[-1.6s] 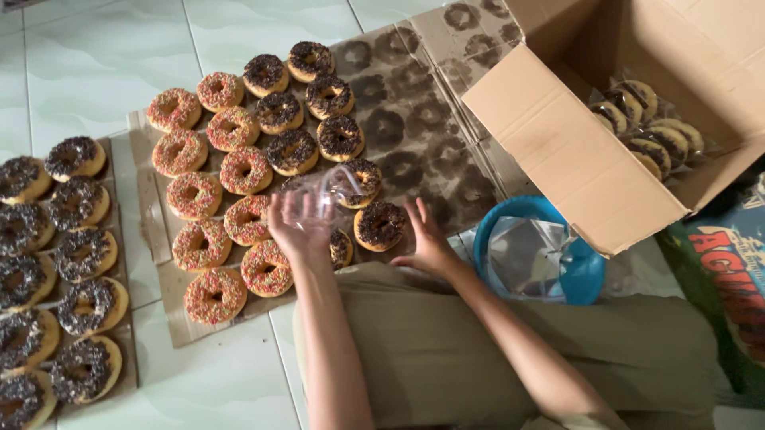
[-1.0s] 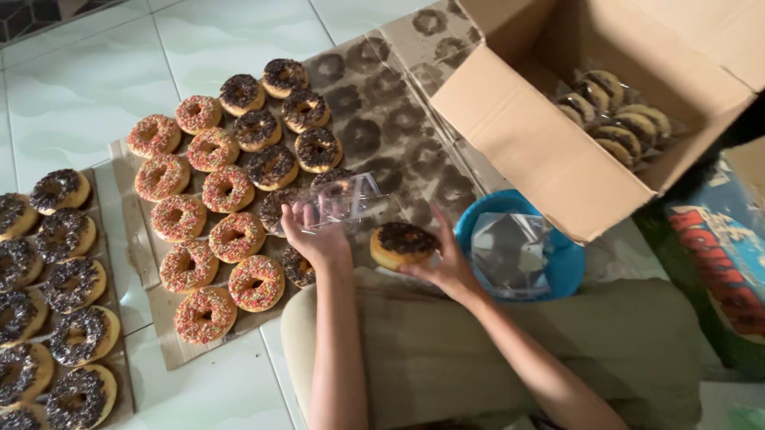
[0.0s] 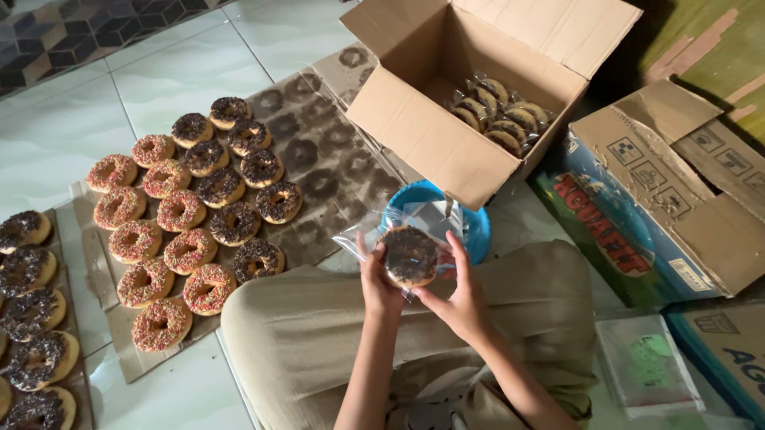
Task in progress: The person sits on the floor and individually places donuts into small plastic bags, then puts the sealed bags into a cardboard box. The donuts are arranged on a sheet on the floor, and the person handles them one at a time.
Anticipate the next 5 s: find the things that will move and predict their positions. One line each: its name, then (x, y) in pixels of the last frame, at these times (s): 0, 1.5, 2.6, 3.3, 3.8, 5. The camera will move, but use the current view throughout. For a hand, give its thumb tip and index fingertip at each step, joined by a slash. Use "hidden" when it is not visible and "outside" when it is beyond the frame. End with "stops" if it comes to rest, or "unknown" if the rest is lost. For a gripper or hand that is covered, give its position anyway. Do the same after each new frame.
chocolate sprinkle donut: (409, 256) (372, 208) (336, 207) (360, 211) (404, 249) (391, 232)
clear plastic bag: (392, 245) (367, 213) (338, 212) (358, 216) (410, 240) (396, 228)
left hand: (378, 251)/(362, 230) (333, 207)/(379, 195) (310, 207)/(339, 190) (329, 208)/(368, 197) (383, 221)/(392, 225) (365, 210)/(363, 213)
right hand: (415, 289)/(451, 233) (377, 243)/(377, 238) (380, 280)/(392, 276) (383, 240)/(384, 221) (426, 219)/(432, 218) (431, 233)/(425, 221)

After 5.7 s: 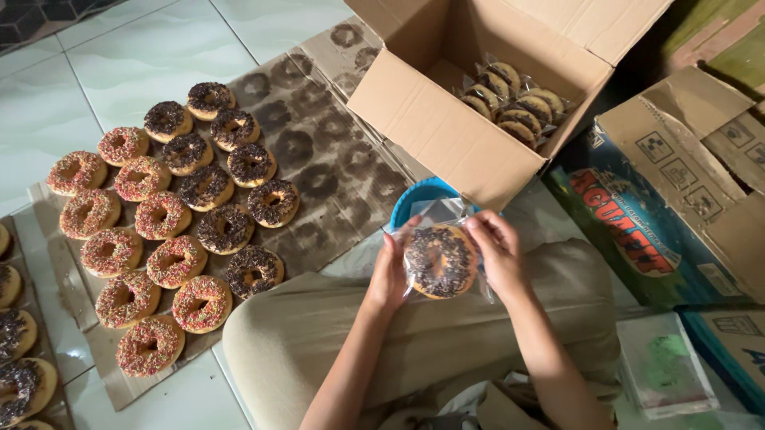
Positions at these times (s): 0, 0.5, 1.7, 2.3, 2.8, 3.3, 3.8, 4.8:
chocolate sprinkle donut: (440, 260) (421, 258) (478, 45) (472, 95) (460, 96) (467, 102) stops
clear plastic bag: (440, 254) (428, 253) (473, 43) (467, 95) (457, 94) (466, 100) stops
clear plastic bag: hidden hidden hidden hidden hidden (436, 223) (449, 240) (468, 308)
left hand: (386, 233)/(416, 217) (385, 227)/(412, 225) (454, 238)/(449, 211) (437, 243)/(436, 226) (434, 239)/(436, 210) (434, 228)/(433, 231) (439, 258)/(441, 248) (451, 289)/(445, 287)
right hand: (470, 222)/(467, 226) (525, 216)/(523, 209) (475, 70)/(487, 46) (454, 106)/(452, 105) (447, 111)/(449, 102) (469, 69)/(480, 45) (480, 265)/(492, 241) (482, 292)/(468, 277)

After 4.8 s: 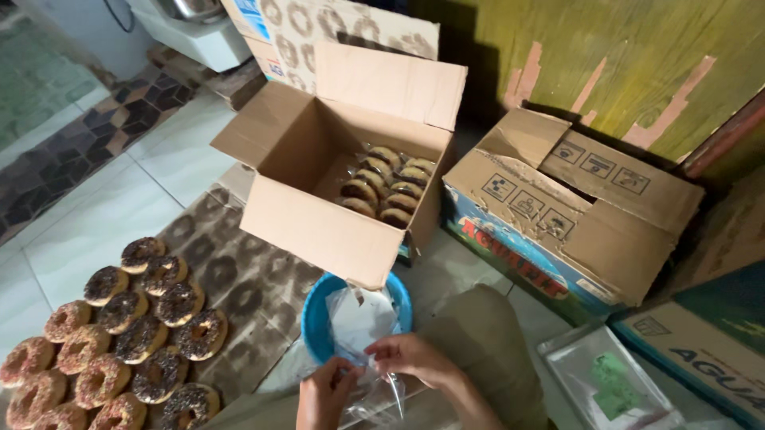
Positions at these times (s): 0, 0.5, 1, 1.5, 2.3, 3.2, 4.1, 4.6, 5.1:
chocolate sprinkle donut: (202, 334) (202, 334) (202, 334) (202, 334) (202, 334) (202, 334) (267, 326) (315, 345) (325, 368)
clear plastic bag: (371, 385) (352, 347) (372, 383) (324, 405) (337, 358) (113, 370) (173, 337) (250, 357) (297, 372)
left hand: (355, 369)/(351, 369) (315, 336)/(315, 333) (366, 356)/(353, 358) (346, 375)/(366, 385) (281, 349)/(311, 318) (58, 387)/(88, 370) (113, 371)/(153, 349) (200, 379)/(207, 342) (279, 385)/(282, 346)
right hand: (373, 366)/(363, 354) (385, 335)/(385, 330) (373, 370)/(371, 364) (381, 394)/(324, 409) (295, 398)/(300, 340) (215, 375)/(215, 328) (245, 357)/(278, 289) (299, 391)/(342, 311) outside/(342, 353)

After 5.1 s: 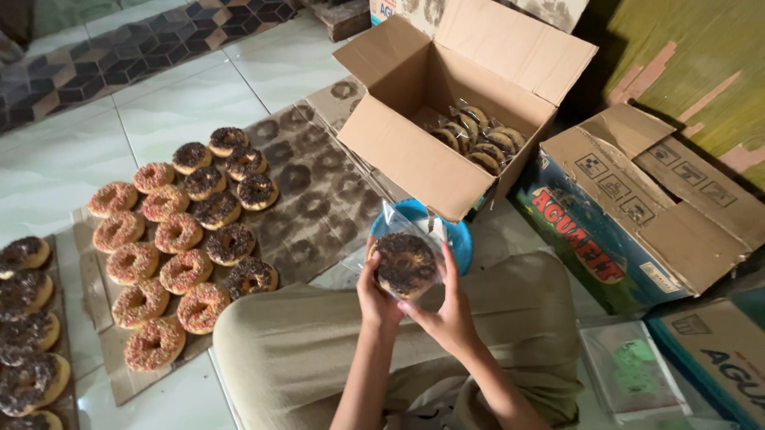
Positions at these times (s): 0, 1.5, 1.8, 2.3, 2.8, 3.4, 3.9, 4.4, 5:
chocolate sprinkle donut: (405, 264) (392, 260) (404, 263) (375, 260) (397, 269) (440, 302) (439, 307) (432, 293) (425, 280)
clear plastic bag: (398, 251) (391, 269) (400, 272) (375, 261) (397, 270) (439, 284) (435, 288) (428, 274) (422, 266)
left hand: (379, 257)/(379, 232) (351, 254)/(398, 238) (364, 253)/(404, 244) (336, 253)/(374, 239) (361, 255)/(397, 250) (398, 262)/(410, 269) (406, 260)/(420, 262) (393, 257)/(392, 261) (395, 265)/(387, 268)
right hand: (402, 299)/(449, 243) (405, 308)/(405, 298) (398, 312)/(402, 311) (480, 257)/(483, 259) (418, 279)/(421, 272) (467, 270)/(465, 272) (473, 275)/(462, 274) (469, 281)/(466, 278) (465, 272)/(455, 263)

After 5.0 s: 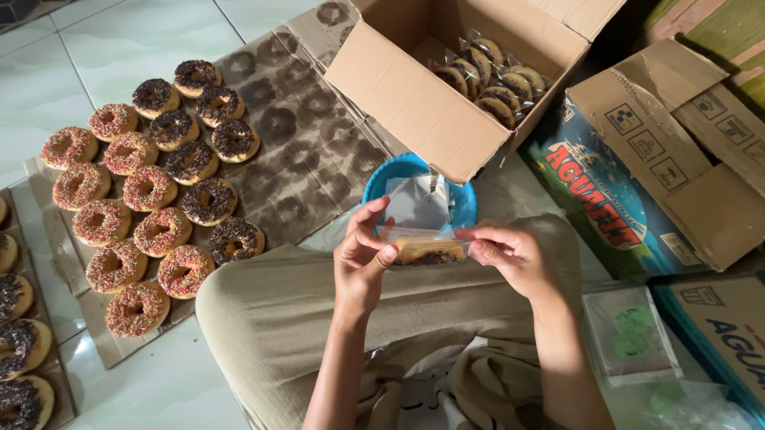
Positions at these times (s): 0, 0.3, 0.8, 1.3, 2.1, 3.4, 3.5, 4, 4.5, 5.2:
chocolate sprinkle donut: (427, 250) (432, 252) (443, 252) (421, 215) (445, 39) (442, 94) (440, 98) (447, 92) (446, 98) (447, 85)
clear plastic bag: (426, 244) (432, 249) (441, 245) (423, 206) (443, 35) (440, 91) (439, 95) (445, 89) (444, 95) (446, 84)
left hand: (395, 248)/(386, 251) (390, 238)/(380, 242) (379, 216)/(414, 213) (356, 194)/(387, 184) (425, 158)/(438, 176) (410, 90)/(410, 92) (408, 100)/(407, 103) (415, 102)/(414, 105) (429, 105)/(428, 109) (446, 71)/(442, 70)
right hand: (475, 247)/(463, 235) (479, 236)/(479, 234) (482, 206)/(478, 202) (503, 226)/(473, 208) (443, 50)/(449, 25) (456, 86)/(456, 85) (457, 86)/(459, 84) (464, 81)/(464, 79) (457, 115)/(465, 112) (475, 77)/(475, 78)

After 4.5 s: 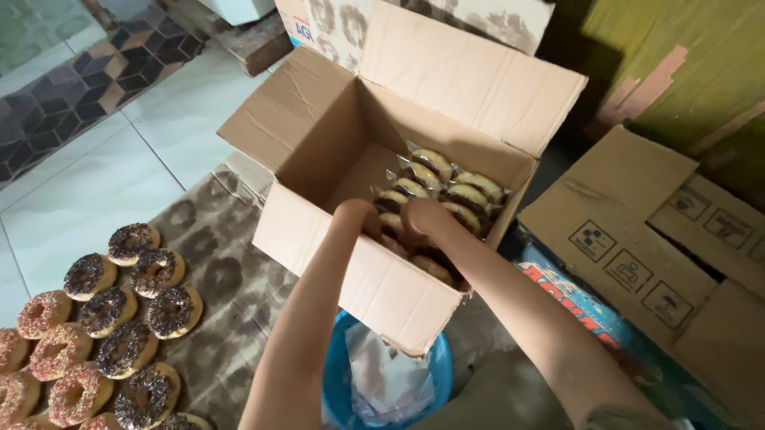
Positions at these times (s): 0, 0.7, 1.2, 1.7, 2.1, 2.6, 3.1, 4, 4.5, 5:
chocolate sprinkle donut: (392, 225) (393, 203) (397, 206) (401, 207) (402, 210) (405, 216) (404, 210) stops
clear plastic bag: (390, 222) (392, 202) (396, 204) (400, 206) (401, 208) (404, 215) (403, 209) stops
clear plastic bag: hidden hidden hidden hidden hidden hidden hidden (379, 370) (386, 386) outside
left hand: (378, 231)/(378, 233) (392, 183)/(388, 182) (395, 208)/(392, 204) (399, 178)/(391, 174) (397, 209)/(392, 203) (405, 231)/(398, 229) (348, 181)/(341, 188) (365, 325)/(361, 318) (383, 372)/(378, 371) outside
right hand: (406, 246)/(415, 238) (418, 197)/(419, 195) (422, 213)/(429, 206) (425, 190)/(427, 185) (429, 169)/(434, 147) (424, 171)/(415, 157) (375, 177)/(375, 170) (411, 262)/(401, 271) (475, 360)/(479, 343) outside/(416, 429)

